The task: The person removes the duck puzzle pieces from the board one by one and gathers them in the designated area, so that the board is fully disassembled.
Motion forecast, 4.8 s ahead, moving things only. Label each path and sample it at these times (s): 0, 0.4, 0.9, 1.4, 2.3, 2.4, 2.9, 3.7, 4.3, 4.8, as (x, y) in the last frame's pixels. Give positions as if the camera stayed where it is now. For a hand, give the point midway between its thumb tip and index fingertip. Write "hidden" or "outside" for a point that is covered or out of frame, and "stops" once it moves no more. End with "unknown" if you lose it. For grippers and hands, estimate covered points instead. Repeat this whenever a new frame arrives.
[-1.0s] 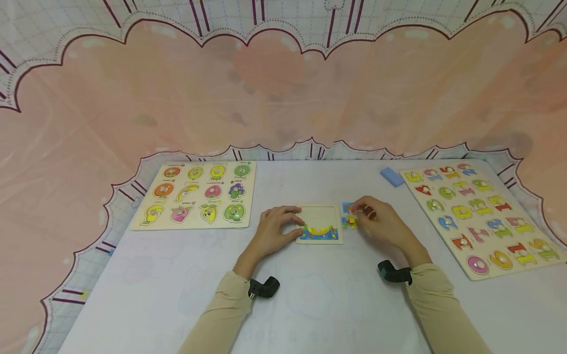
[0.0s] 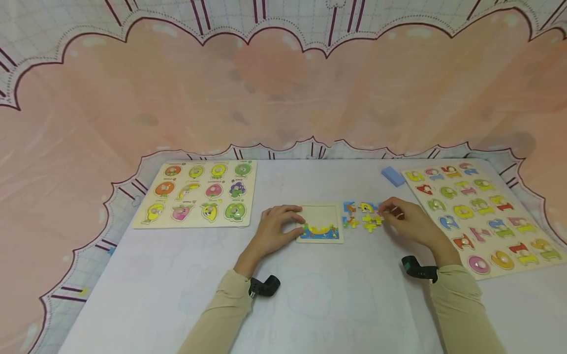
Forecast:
right hand: (375, 214) (379, 217) (382, 219) (380, 217) (323, 225) (319, 226) (307, 230) stops

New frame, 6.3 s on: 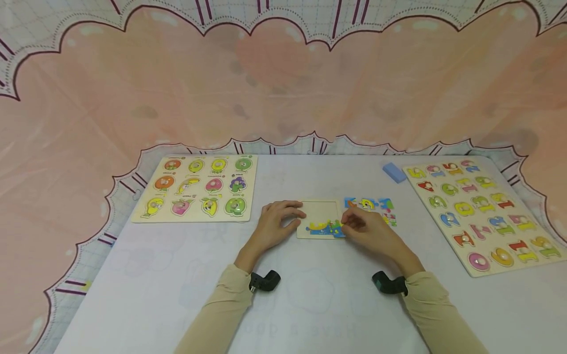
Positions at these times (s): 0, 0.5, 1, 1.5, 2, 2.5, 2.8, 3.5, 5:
blue jigsaw corner piece with green leaves: (338, 229) (347, 232) (351, 235) stops
right hand: (336, 227) (344, 228) (349, 231) (350, 234) (344, 229) (325, 228) (317, 229) (316, 230) (315, 226)

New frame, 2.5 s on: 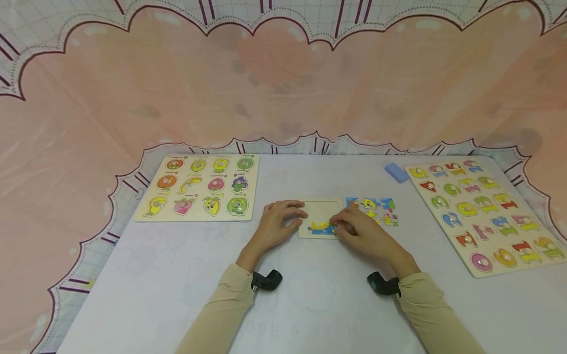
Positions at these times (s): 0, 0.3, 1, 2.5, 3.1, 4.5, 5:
jigsaw edge piece with yellow duck belly: (319, 228) (319, 228) (318, 228) (317, 227) (325, 225) (358, 225) (367, 230)
right hand: (327, 227) (319, 228) (318, 230) (317, 225) (326, 223) (360, 225) (368, 228)

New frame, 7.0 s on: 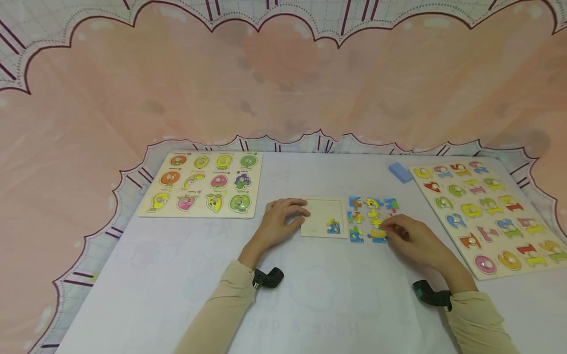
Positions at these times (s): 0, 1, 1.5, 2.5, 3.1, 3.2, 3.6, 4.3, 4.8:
blue jigsaw corner piece with yellow patch: (333, 227) (333, 227) (334, 227) (333, 228) (334, 229) (333, 230) (336, 232) (349, 231) (358, 227)
right hand: (377, 232) (334, 225) (326, 227) (325, 229) (327, 228) (327, 228) (330, 230) (342, 229) (352, 223)

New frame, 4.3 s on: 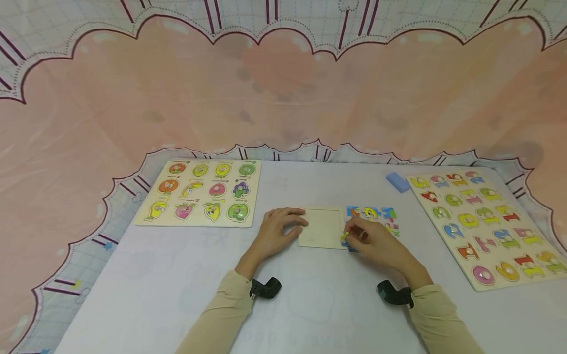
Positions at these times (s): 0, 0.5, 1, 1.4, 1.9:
blue jigsaw corner piece with yellow patch: (347, 239) (356, 235) (371, 235) (382, 235) hidden
right hand: (340, 237) (350, 232) (362, 232) (370, 235) unknown

